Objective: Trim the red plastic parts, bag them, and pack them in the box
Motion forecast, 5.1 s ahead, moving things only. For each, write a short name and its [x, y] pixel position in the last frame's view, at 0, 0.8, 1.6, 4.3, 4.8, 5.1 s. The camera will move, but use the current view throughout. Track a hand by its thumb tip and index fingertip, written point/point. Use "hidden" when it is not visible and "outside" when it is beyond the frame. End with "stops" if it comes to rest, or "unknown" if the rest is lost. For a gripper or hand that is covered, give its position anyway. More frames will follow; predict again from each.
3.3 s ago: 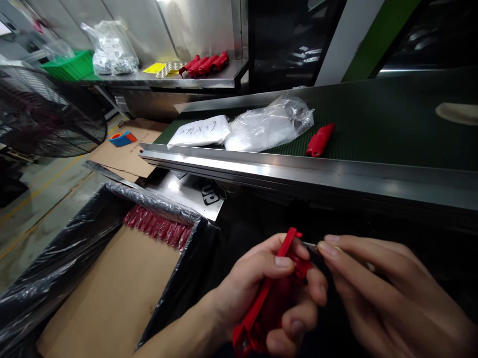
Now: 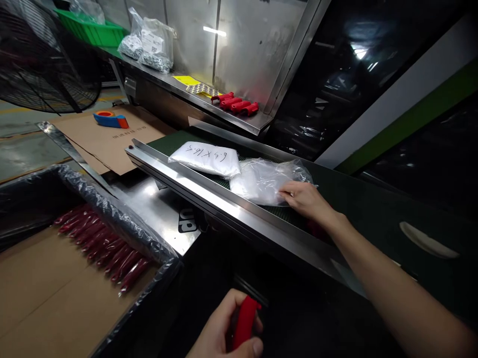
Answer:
red plastic handle shell: [245, 323] [245, 304] [253, 331] outside [279, 340] [259, 355]
small clear plastic bag: hidden [275, 299] [280, 335] hidden [256, 335] [240, 352]
left hand: [268, 340]/[256, 319] [272, 278]/[254, 273] [277, 297]/[259, 294] outside/[288, 308] [253, 311]/[245, 311] [244, 316]/[242, 321]
right hand: [278, 194]/[280, 196] [295, 350]/[281, 331] outside outside outside outside

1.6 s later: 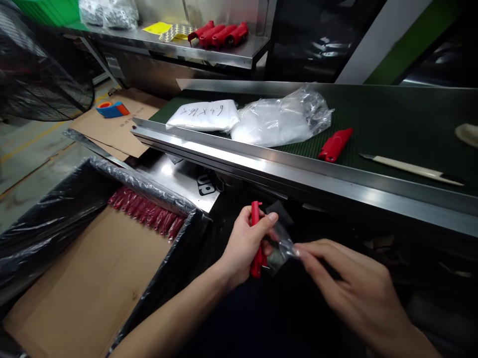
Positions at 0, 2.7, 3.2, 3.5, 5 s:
red plastic handle shell: [256, 239] [303, 261] [285, 248] [269, 259] [184, 241]
small clear plastic bag: [280, 240] hidden [264, 246] [251, 256] [184, 241]
left hand: [277, 215]/[263, 219] [281, 265]/[294, 227] [261, 232]/[255, 234] [252, 235]/[252, 239] [193, 239]/[192, 231]
right hand: [305, 256]/[296, 254] [335, 278]/[326, 273] [306, 297]/[293, 278] [304, 302]/[280, 284] unknown

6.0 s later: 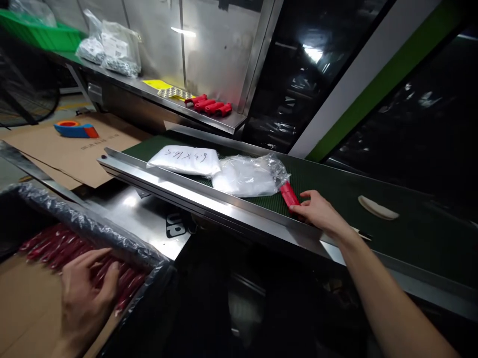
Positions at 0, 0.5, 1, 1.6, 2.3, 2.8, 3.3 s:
red plastic handle shell: [290, 197] [237, 256] [215, 291] [215, 291] [236, 322] [252, 302] hidden
small clear plastic bag: hidden hidden hidden hidden [265, 313] [277, 311] [262, 317]
left hand: [122, 263]/[113, 252] [244, 239]/[234, 224] [238, 265]/[227, 257] [236, 271]/[228, 264] [262, 305]/[249, 295] [262, 311]/[258, 282] [252, 294]/[250, 288]
right hand: [289, 202]/[297, 197] [257, 287]/[251, 263] [252, 188]/[253, 186] [260, 183]/[258, 187] [278, 299]/[272, 299] [290, 311]/[286, 294] unknown

